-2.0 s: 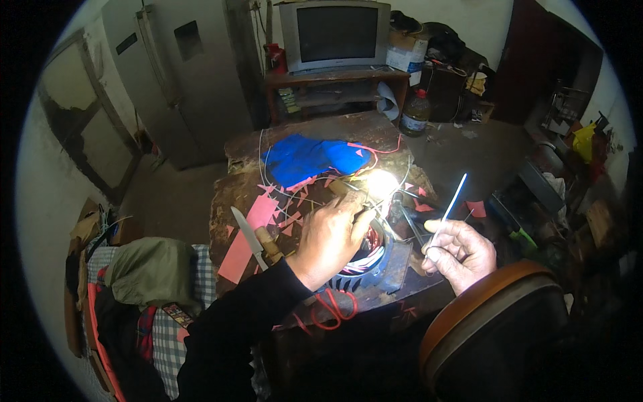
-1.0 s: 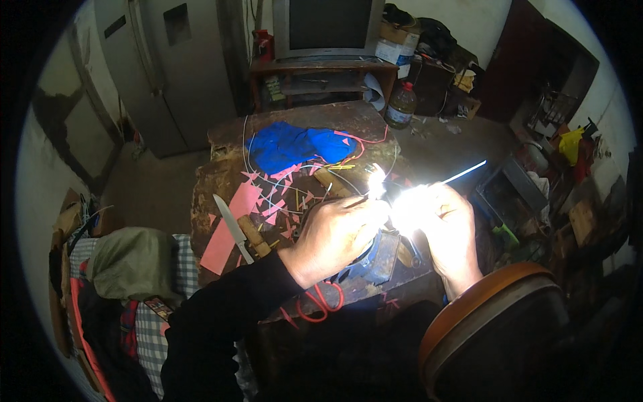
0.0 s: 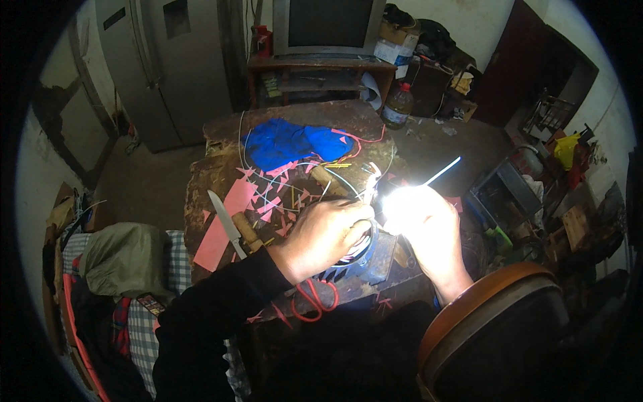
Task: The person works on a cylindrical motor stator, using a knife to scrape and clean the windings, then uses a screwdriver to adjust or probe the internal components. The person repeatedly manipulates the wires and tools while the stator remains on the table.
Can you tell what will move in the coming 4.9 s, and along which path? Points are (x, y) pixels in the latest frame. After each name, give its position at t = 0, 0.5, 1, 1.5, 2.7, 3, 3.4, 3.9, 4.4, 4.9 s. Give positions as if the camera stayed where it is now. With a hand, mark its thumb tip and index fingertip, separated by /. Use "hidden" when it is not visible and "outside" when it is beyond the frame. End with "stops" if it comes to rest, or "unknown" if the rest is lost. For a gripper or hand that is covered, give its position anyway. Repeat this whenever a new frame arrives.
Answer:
long pale blue insulating sleeve: (431, 181) (404, 184) (389, 173) (386, 170) hidden hidden hidden hidden hidden (380, 170)
left hand: (367, 225)/(372, 215) (358, 224)/(359, 219) (346, 225)/(351, 218) (346, 224)/(345, 218) (339, 208)/(335, 198) (334, 207)/(331, 191) (330, 194)/(329, 176) (338, 196)/(342, 192) (339, 196)/(342, 188) (327, 217)/(320, 207)
right hand: (394, 211)/(393, 204) (373, 212)/(377, 209) (360, 216)/(366, 202) (354, 216)/(361, 215) (350, 174)/(357, 179) (349, 170)/(351, 178) (361, 167)/(362, 170) (363, 170)/(365, 175) (343, 194)/(345, 179) (343, 206)/(348, 202)

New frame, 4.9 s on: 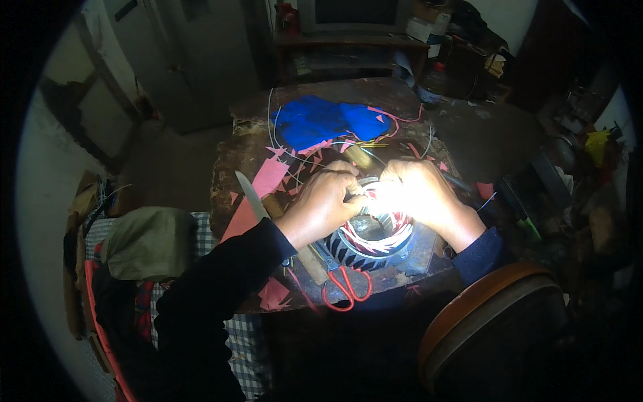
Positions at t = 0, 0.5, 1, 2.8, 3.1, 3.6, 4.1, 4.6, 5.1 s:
left hand: (365, 201)/(358, 190) (356, 202)/(360, 190) (363, 197)/(364, 184) (365, 203)/(367, 193) (365, 204)/(367, 194) (354, 204)/(352, 201) (352, 198)/(347, 193) (348, 199)/(344, 194) (345, 201)/(342, 196)
right hand: (383, 190)/(388, 186) (378, 201)/(393, 186) (379, 194)/(397, 182) (413, 207)/(415, 202) (411, 204)/(416, 202) (468, 253)/(466, 251) (433, 253)/(432, 250) (449, 245)/(449, 243) (446, 242)/(447, 238)

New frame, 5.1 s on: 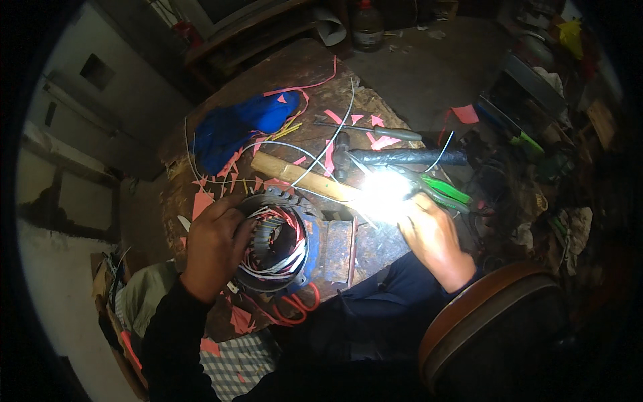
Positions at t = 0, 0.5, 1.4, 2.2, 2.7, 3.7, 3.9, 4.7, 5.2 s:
short white sleeve piece: hidden hidden (285, 230) (388, 269) (370, 194) (269, 171) (299, 190) (303, 203) (302, 203)
long metal forceps: (364, 169) hidden hidden (388, 183) (432, 230) (393, 232) stops
left hand: (249, 224)/(244, 220) (255, 224)/(249, 222) (281, 241)/(277, 218) (379, 286)/(390, 288) (362, 210)/(369, 206) (273, 193)/(268, 181) (288, 217)/(282, 202) (300, 208)/(306, 199) (308, 209)/(314, 208)
right hand: (403, 216)/(403, 211) (364, 188)/(365, 179) (294, 235)/(289, 226) (419, 214)/(423, 206) (440, 309)/(442, 269) (415, 220)/(413, 203) (327, 231)/(320, 205) (306, 201)/(299, 191) (310, 199)/(305, 199)

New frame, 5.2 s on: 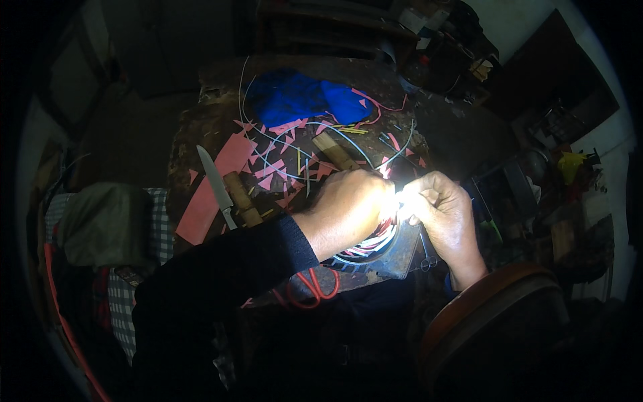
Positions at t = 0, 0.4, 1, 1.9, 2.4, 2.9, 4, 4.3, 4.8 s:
left hand: (384, 204)/(385, 205) (382, 205)/(382, 205) (357, 180)/(359, 168) (346, 186)/(352, 175) (346, 188)/(351, 175) (346, 184)/(349, 175) (345, 188)/(349, 175) (345, 187)/(350, 174) (358, 190)/(364, 176)
right hand: (408, 197)/(406, 195) (405, 198)/(403, 195) (385, 201)/(392, 201) (383, 205)/(392, 197) (382, 206)/(389, 195) (378, 207)/(388, 194) (386, 200)/(397, 191) (403, 196)/(409, 192) (395, 212)/(403, 199)

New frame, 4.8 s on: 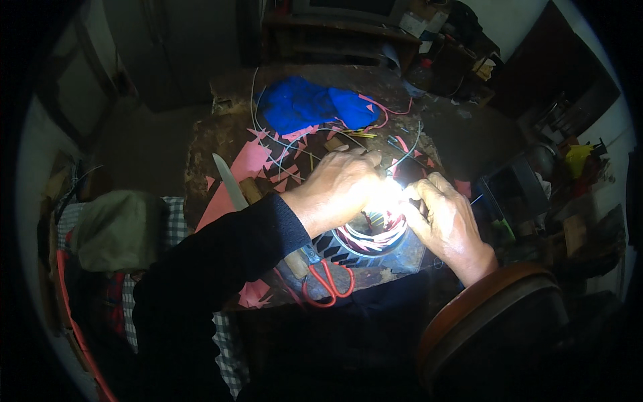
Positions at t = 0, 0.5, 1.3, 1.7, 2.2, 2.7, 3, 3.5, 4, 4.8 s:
left hand: (370, 189)/(375, 176) (365, 184)/(373, 175) (384, 186)/(392, 173) (386, 184)/(384, 180) (380, 196)/(379, 191) (375, 177)/(373, 176) (380, 180)/(373, 178) (372, 171)/(372, 168) (386, 190)/(385, 187) (374, 185)/(365, 179)
right hand: (406, 208)/(412, 196) (400, 196)/(400, 182) (405, 181)/(414, 178) (407, 181)/(413, 177) (411, 202)/(415, 199) (472, 190)/(473, 187) (460, 240)/(464, 236) (405, 309)/(402, 301) (314, 284)/(308, 268) (328, 290)/(322, 263)

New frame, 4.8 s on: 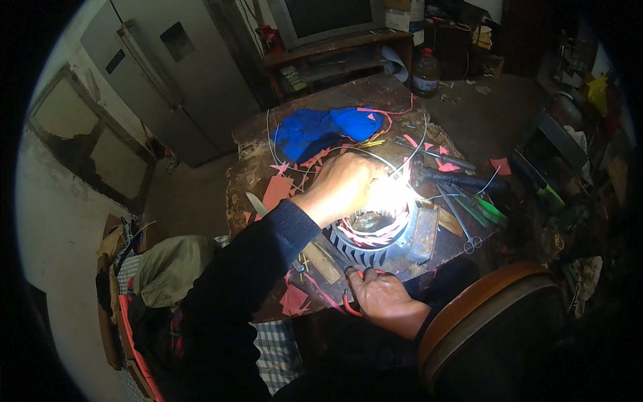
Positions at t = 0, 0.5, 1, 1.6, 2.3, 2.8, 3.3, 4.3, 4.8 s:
red-handled scissors: (352, 274) (396, 286) (411, 200) (417, 195) (360, 293) (317, 268) stops
left hand: (378, 187)/(368, 184) (375, 180)/(376, 183) (373, 173)/(385, 167) (374, 173)/(387, 165) (374, 171)/(377, 171) (368, 171)/(370, 176) (368, 175)/(367, 176) (274, 212)/(273, 204) (327, 197)/(327, 196)
right hand: (363, 292)/(356, 269) (401, 305)/(399, 270) (401, 200)/(421, 181) (409, 192)/(418, 169) (370, 299)/(368, 280) (326, 288)/(318, 269) (451, 249)/(453, 246) (442, 272)/(443, 262) (343, 291)/(333, 274)

